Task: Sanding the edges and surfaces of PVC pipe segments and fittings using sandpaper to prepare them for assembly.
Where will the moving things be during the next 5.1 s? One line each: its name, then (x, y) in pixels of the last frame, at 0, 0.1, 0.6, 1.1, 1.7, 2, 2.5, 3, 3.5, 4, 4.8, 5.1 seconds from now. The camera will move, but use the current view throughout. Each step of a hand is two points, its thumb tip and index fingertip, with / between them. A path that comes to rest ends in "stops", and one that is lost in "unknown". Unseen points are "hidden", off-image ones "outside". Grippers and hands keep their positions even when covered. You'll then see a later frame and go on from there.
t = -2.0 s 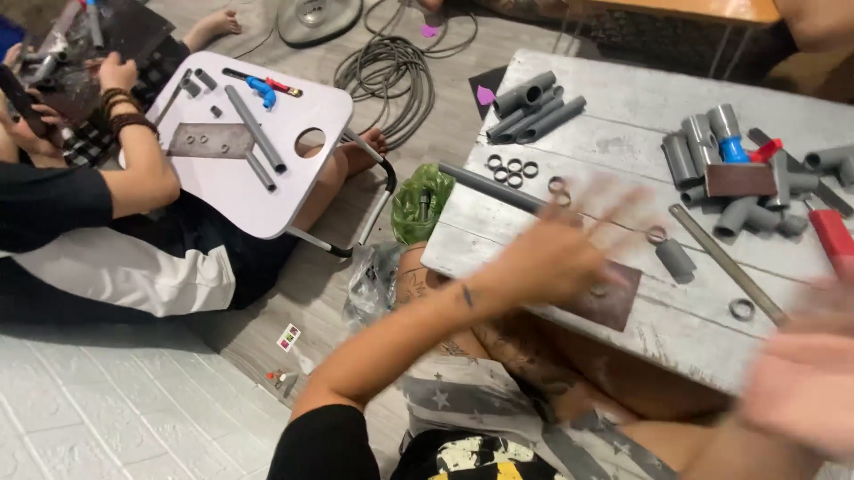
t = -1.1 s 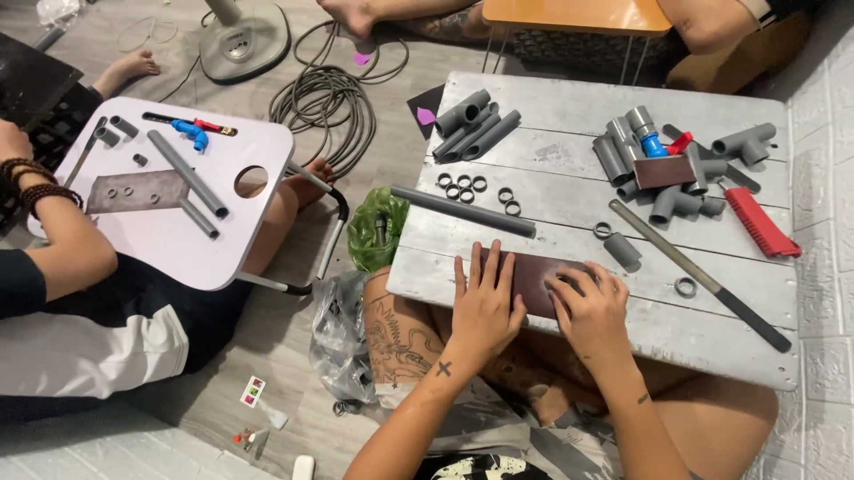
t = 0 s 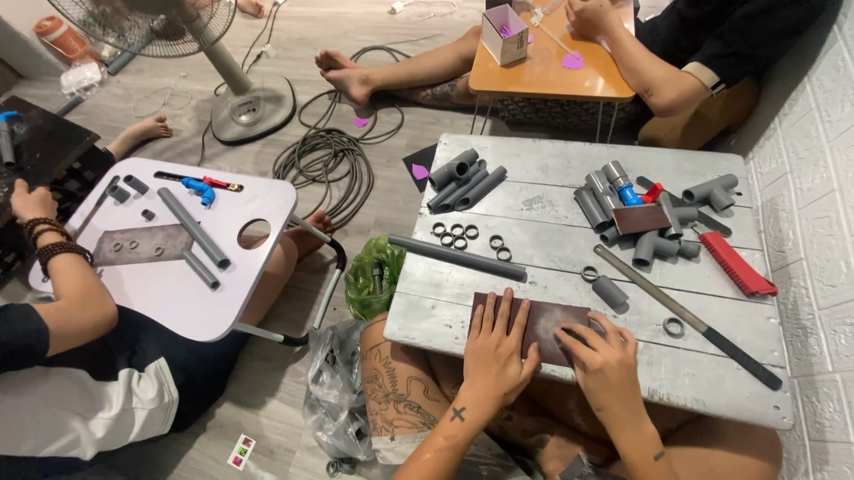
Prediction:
left hand: (536, 346)/(527, 297) (536, 345)/(525, 297) (538, 347)/(530, 300) (540, 355)/(533, 308) (544, 358)/(542, 308) (541, 353)/(540, 304) (542, 353)/(541, 304) (541, 353)/(541, 303) (541, 350)/(541, 301) (542, 351)/(543, 301) (543, 360)/(543, 308) (543, 362)/(542, 309)
right hand: (566, 350)/(556, 331) (562, 357)/(553, 336) (565, 350)/(543, 337) (571, 354)/(552, 341) (571, 339)/(553, 326) (582, 347)/(566, 337) (584, 353)/(567, 338) (578, 354)/(561, 338) (575, 351)/(559, 336) (569, 344)/(550, 334) (570, 353)/(559, 339) (580, 335)/(570, 324)

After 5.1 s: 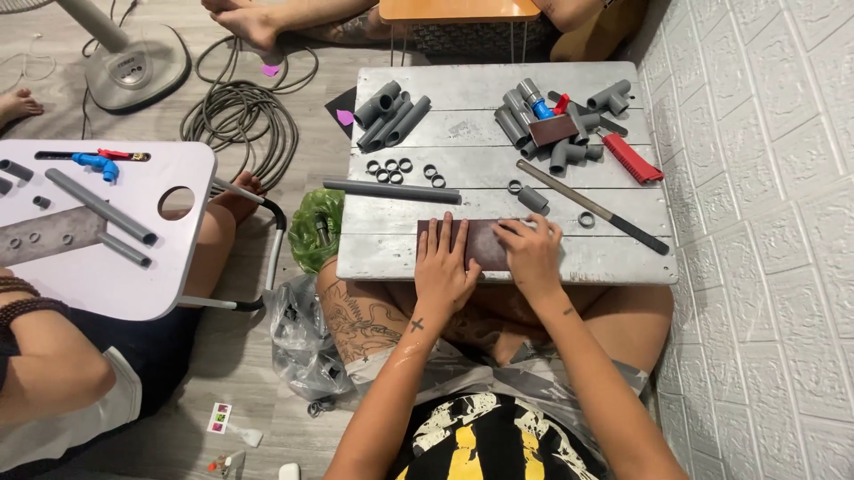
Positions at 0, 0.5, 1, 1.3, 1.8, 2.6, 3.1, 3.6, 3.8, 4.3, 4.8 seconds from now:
small grey PVC ring: hidden hidden hidden (497, 233) hidden hidden (493, 250) (496, 239) stops

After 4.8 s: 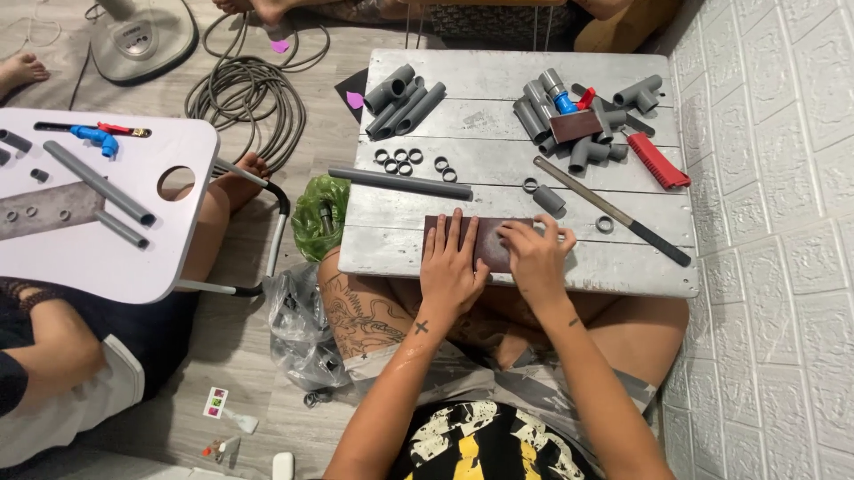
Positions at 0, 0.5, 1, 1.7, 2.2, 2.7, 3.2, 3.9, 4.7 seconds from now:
small grey PVC ring: (509, 245) (513, 240) (517, 233) (513, 220) (510, 213) (515, 201) (512, 131) (513, 144) (509, 144)
small folded brown sandpaper: (575, 125) (575, 125) (575, 125) (575, 125) (575, 125) (575, 125) (561, 136) (554, 109) (509, 131)
left hand: (480, 263)/(477, 216) (478, 264)/(476, 217) (468, 237)/(475, 199) (516, 238)/(510, 197) (514, 231)/(500, 210) (517, 212)/(513, 192) (518, 141)/(506, 125) (516, 151)/(509, 135) (511, 148)/(502, 133)
right hand: (502, 240)/(499, 233) (505, 233)/(504, 225) (534, 232)/(525, 216) (527, 221)/(518, 201) (517, 207)/(517, 203) (536, 193)/(531, 188) (547, 149)/(555, 137) (574, 117)/(564, 116) (520, 150)/(511, 126)

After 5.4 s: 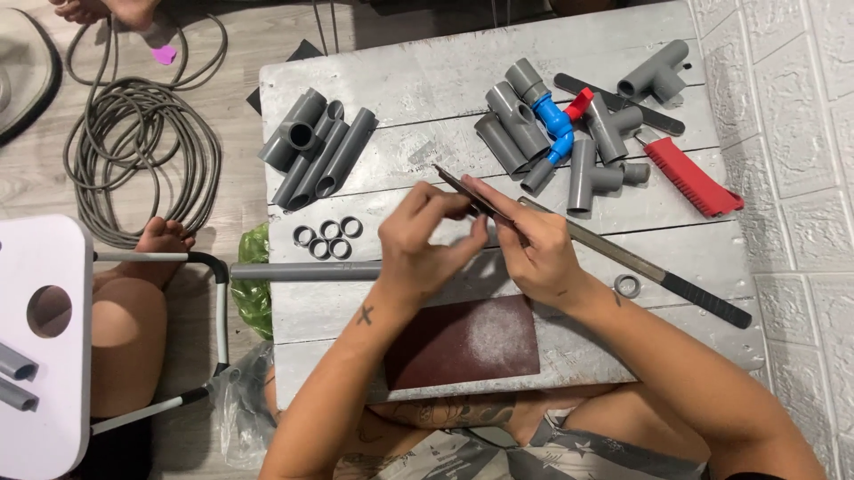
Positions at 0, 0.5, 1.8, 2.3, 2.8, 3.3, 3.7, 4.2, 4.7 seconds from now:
small grey PVC ring: (475, 211) (456, 189) (464, 201) (458, 192) (458, 190) (471, 203) (473, 205) (457, 195) hidden
small folded brown sandpaper: (472, 196) (474, 195) (495, 195) (487, 199) (477, 193) (473, 189) (472, 190) (481, 201) (480, 203)
left hand: (475, 206)/(462, 196) (462, 198)/(453, 186) (468, 204)/(453, 195) (462, 197)/(447, 184) (469, 200)/(453, 188) (470, 202)/(458, 191) (468, 207)/(461, 193) (456, 196)/(456, 189) (461, 199)/(461, 195)
right hand: (498, 213)/(469, 179) (501, 215)/(474, 182) (498, 213)/(506, 176) (487, 222)/(484, 182) (494, 213)/(475, 186) (488, 212)/(469, 180) stops

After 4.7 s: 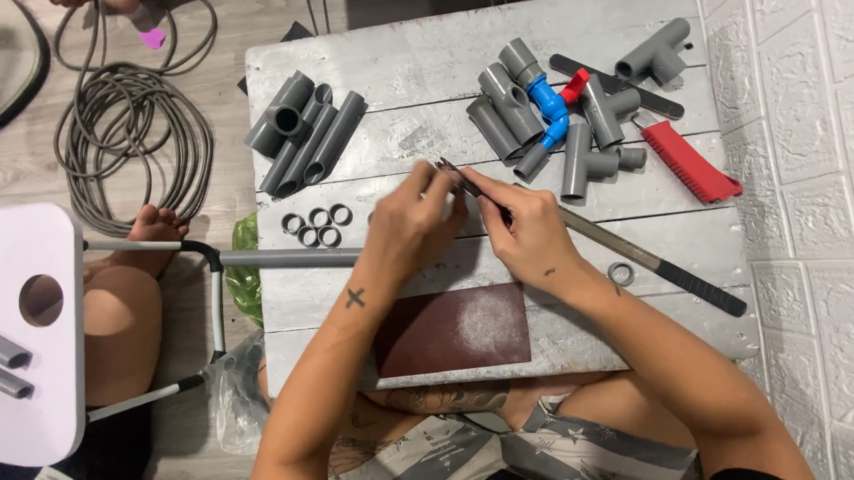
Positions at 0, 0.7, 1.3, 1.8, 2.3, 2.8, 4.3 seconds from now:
small folded brown sandpaper: (471, 188) (473, 188) (468, 170) (447, 170) (458, 176) (453, 178) (459, 187)
left hand: (455, 186)/(456, 182) (455, 185)/(455, 180) (464, 192)/(451, 170) (464, 195)/(442, 177) (451, 187)/(432, 171) (459, 195)/(439, 178) (456, 203)/(443, 187)
right hand: (489, 196)/(462, 167) (487, 199)/(467, 151) (486, 192)/(474, 156) (477, 199)/(451, 178) (484, 194)/(469, 160) (478, 200)/(455, 175) (479, 199)/(450, 165)

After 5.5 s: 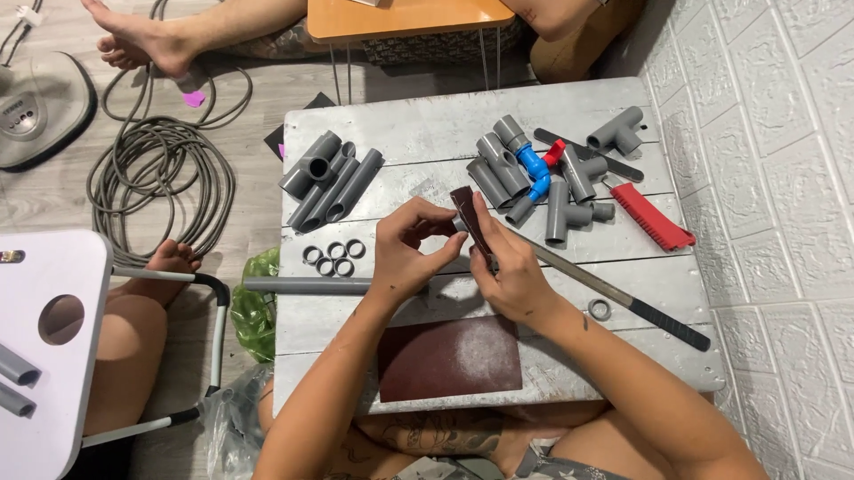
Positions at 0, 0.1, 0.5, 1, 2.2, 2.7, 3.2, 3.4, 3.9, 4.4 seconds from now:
right hand: (475, 247)/(469, 194) (472, 249)/(463, 197) (478, 252)/(459, 206) (476, 247)/(459, 202) (482, 247)/(460, 203) (482, 238)/(459, 204) (483, 231)/(458, 201) (485, 231)/(459, 200) (488, 234)/(461, 202) (476, 239)/(456, 213)

